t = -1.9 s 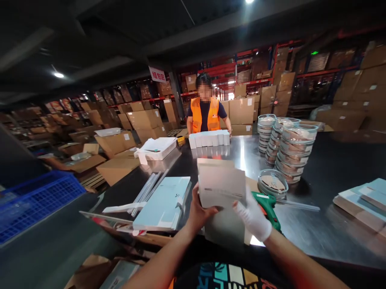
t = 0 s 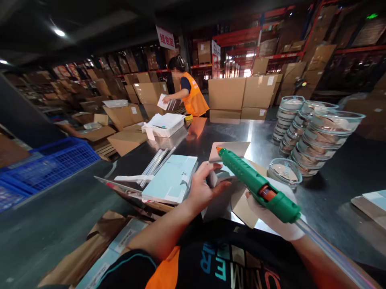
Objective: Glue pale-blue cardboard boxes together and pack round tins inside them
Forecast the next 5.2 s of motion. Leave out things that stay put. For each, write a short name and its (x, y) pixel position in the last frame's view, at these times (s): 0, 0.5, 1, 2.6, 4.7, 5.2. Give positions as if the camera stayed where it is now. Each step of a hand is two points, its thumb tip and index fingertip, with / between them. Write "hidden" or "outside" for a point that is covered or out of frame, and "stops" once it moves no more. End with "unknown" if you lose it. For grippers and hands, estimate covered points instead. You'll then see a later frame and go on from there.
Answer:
pale-blue cardboard box: (224, 183) (227, 188) (235, 194) hidden (226, 185) (231, 186)
green hot glue gun: (259, 185) (269, 184) (268, 206) (268, 206) (294, 176) (285, 177)
round tin with clear lid: (285, 173) (285, 173) (285, 173) (241, 179) hidden hidden
left hand: (230, 181)/(222, 168) (216, 170)/(212, 162) (227, 182)/(226, 170) unknown
right hand: (244, 191)/(253, 196) (265, 178)/(262, 187) (248, 169)/(245, 160) (261, 176)/(256, 170) (268, 188)/(267, 183) unknown

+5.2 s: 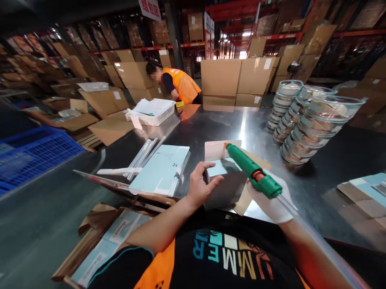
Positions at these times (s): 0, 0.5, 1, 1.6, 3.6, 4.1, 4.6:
pale-blue cardboard box: (224, 178) (222, 178) (229, 177) (223, 175) (201, 131) stops
pale-blue cardboard box: hidden hidden hidden (166, 163) (167, 167) (205, 158) (228, 175)
green hot glue gun: (283, 168) (274, 169) (267, 170) (267, 170) (254, 170) (267, 176) (267, 176)
left hand: (222, 176)/(215, 166) (209, 164)/(207, 160) (218, 171)/(212, 163) (218, 187)/(217, 163) (160, 160)/(153, 157) (184, 149)/(187, 149) (223, 170)/(194, 140)

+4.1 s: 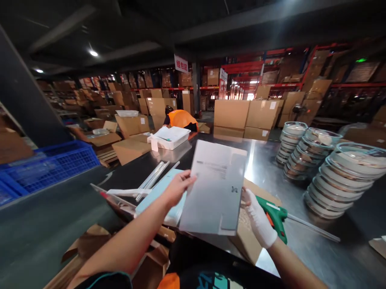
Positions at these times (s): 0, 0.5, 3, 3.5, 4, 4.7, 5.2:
pale-blue cardboard box: (214, 189) (236, 211) (237, 215) (241, 213) (243, 211) (223, 178) (233, 187)
green hot glue gun: (273, 214) (273, 214) (273, 224) (280, 217) stops
round tin with clear lid: (361, 158) (361, 158) (361, 158) (361, 158) (361, 158) (366, 160) (349, 138)
left hand: (196, 179)/(198, 178) (231, 205)/(205, 170) (227, 190)/(224, 183) (233, 210)/(231, 193) (241, 223)/(246, 204) (214, 198)/(203, 178) (219, 205)/(210, 185)
right hand: (246, 203)/(240, 188) (254, 209)/(243, 186) (274, 198)/(271, 202) (256, 216)/(256, 201) (249, 224)/(250, 199) (379, 160)/(373, 161) (376, 138)/(373, 139)

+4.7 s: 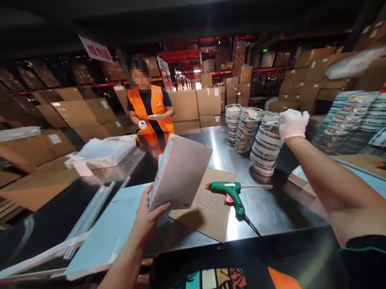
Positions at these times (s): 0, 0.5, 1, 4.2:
pale-blue cardboard box: (180, 173) (192, 177) (193, 183) (195, 200)
round tin with clear lid: (276, 120) (263, 106) (229, 137) hidden
left hand: (170, 199)/(156, 182) (179, 202)/(168, 185) (181, 209)/(169, 191) (184, 201)/(184, 191)
right hand: (282, 118)/(280, 120) (275, 102)/(275, 103) (243, 130)/(239, 129) (205, 184)/(203, 174)

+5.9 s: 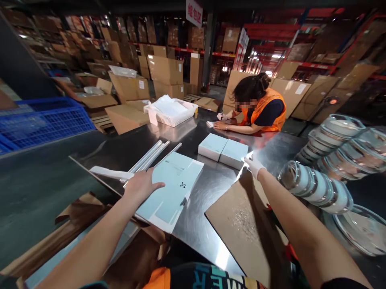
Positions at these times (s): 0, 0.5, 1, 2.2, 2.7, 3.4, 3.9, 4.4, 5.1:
pale-blue cardboard box: (172, 189) (209, 186) (275, 255) (272, 272) outside outside outside outside (257, 158)
green hot glue gun: (303, 243) (303, 243) (303, 243) hidden (356, 287) (306, 240) outside stops
left hand: (163, 182)/(155, 173) (193, 198)/(192, 198) (258, 248)/(219, 178) (255, 253)/(234, 208) (286, 263)/(257, 217) (275, 249)/(251, 208) outside/(278, 242) outside/(295, 276) (243, 213)/(216, 160)

